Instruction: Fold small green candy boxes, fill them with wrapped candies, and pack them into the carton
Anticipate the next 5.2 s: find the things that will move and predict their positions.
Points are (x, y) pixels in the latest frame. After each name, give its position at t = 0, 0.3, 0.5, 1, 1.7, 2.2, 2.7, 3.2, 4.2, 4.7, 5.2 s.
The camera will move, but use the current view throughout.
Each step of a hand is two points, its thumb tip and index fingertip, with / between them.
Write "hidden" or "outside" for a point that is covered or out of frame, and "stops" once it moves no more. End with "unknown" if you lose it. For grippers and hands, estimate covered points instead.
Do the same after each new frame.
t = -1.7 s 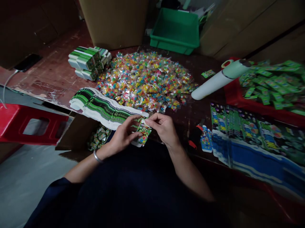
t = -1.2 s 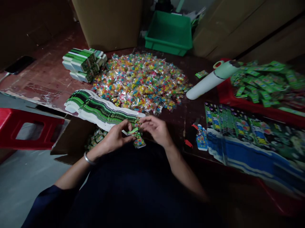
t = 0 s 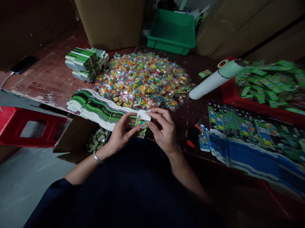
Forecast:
small green candy box: (141, 125) (142, 132) (140, 133) (140, 133) hidden hidden hidden hidden hidden hidden hidden
small green candy box: hidden hidden hidden hidden (140, 125) (139, 123) (141, 134) (143, 130) (141, 136) (139, 137) (133, 122)
left hand: (142, 129)/(139, 117) (143, 132)/(141, 124) (142, 132)/(134, 122) (140, 134)/(140, 122) (119, 132)/(119, 130) (137, 123)/(144, 123) (144, 141)/(146, 137) (141, 131)/(135, 116) (140, 137)/(139, 123) (141, 135)/(138, 126) (136, 128)/(132, 119)
right hand: (146, 121)/(145, 117) (145, 124)/(145, 125) (145, 124)/(147, 121) (142, 122)/(145, 127) (141, 137)/(140, 132) (142, 143)/(141, 132) (144, 138)/(150, 132) (145, 127)/(146, 119) (142, 124)/(146, 127) (142, 129)/(143, 126) (158, 106)/(156, 106)

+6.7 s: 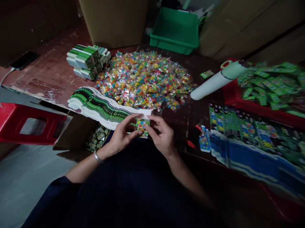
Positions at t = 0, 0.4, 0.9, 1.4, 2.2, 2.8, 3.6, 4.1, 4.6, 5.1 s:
small green candy box: (142, 126) (142, 126) (142, 126) (142, 126) (138, 124) (140, 128) (142, 133) (141, 133) (138, 136) (137, 128)
left hand: (144, 132)/(141, 116) (145, 132)/(137, 119) (142, 134)/(141, 117) (116, 133)/(118, 127) (139, 125)/(144, 122) (142, 130)/(142, 129) (144, 133)/(141, 124) (140, 134)/(138, 121) (140, 133)/(140, 126) (137, 130)/(134, 118)
right hand: (148, 125)/(148, 118) (147, 123)/(149, 120) (144, 121)/(147, 125) (141, 140)/(141, 121) (140, 144)/(140, 131) (144, 132)/(148, 125) (147, 125)/(148, 125) (144, 123)/(146, 124) (145, 128)/(144, 128) (152, 107)/(152, 107)

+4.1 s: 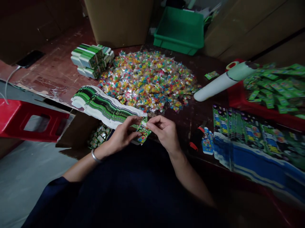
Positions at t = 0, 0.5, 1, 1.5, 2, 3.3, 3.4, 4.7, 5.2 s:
small green candy box: (143, 132) (140, 136) (139, 128) (143, 125) (144, 127) (143, 131) (142, 132) hidden hidden
small green candy box: hidden hidden hidden hidden hidden hidden hidden (141, 135) (145, 129)
clear-wrapped colorful candy: hidden hidden (155, 109) (158, 117) hidden hidden hidden hidden hidden
left hand: (142, 134)/(140, 121) (142, 133)/(142, 126) (139, 129)/(136, 118) (140, 129)/(140, 125) (145, 132)/(141, 120) (142, 134)/(144, 120) (139, 134)/(141, 123) (143, 142)/(149, 131) (145, 127)/(143, 127)
right hand: (146, 123)/(149, 123) (147, 128)/(146, 128) (155, 107)/(154, 107) (163, 112)/(159, 114) (151, 118)/(145, 113) (148, 120)/(148, 125) (147, 124)/(146, 126) (144, 142)/(146, 129) (146, 129)/(147, 130)

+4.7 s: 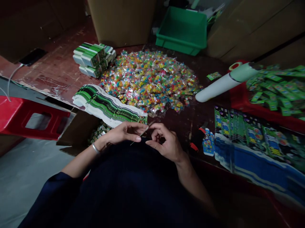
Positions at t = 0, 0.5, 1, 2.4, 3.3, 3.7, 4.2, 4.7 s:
small green candy box: (142, 134) (146, 128) (144, 130) (142, 136) (139, 148) (135, 124) (143, 127) (142, 129)
left hand: (144, 141)/(150, 130) (146, 127)/(143, 126) (144, 131)/(145, 117) (141, 136)/(141, 123) (142, 143)/(139, 129) (135, 129)/(134, 124) (144, 132)/(139, 127) (143, 133)/(141, 122)
right hand: (144, 142)/(147, 128) (147, 129)/(147, 130) (148, 125)/(149, 120) (145, 124)/(147, 126) (139, 154)/(137, 127) (155, 109)/(154, 108) (159, 115)/(158, 114) (146, 125)/(145, 123)

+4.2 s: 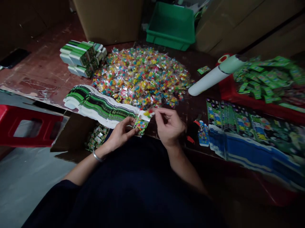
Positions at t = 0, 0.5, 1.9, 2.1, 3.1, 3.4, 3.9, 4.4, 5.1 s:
small green candy box: (140, 124) (140, 124) (140, 124) (139, 122) (137, 133) (137, 127) (140, 129) (138, 130) (136, 134)
left hand: (142, 130)/(137, 125) (141, 131)/(138, 120) (104, 134)/(108, 129) unknown
right hand: (156, 112)/(155, 110) (144, 123)/(143, 121) (139, 135)/(140, 123) (141, 134)/(140, 128) (140, 137)/(145, 132) (142, 125)/(143, 126) (145, 122)/(145, 118) (141, 121)/(145, 122) (143, 119)/(142, 120)

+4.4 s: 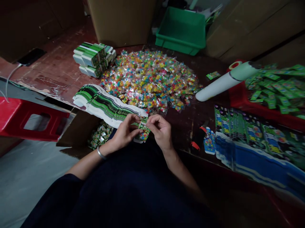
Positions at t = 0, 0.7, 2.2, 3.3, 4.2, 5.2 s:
small green candy box: (143, 131) (141, 135) (140, 119) (140, 122) hidden hidden
small green candy box: hidden hidden hidden hidden (143, 126) (142, 133)
left hand: (145, 131)/(138, 122) (142, 132)/(139, 125) (141, 124)/(134, 110) (141, 125)/(136, 112) unknown
right hand: (146, 122)/(150, 124) (148, 121)/(146, 122) (143, 114)/(142, 109) (142, 114)/(145, 116) (142, 138)/(142, 130) (142, 136)/(146, 130)

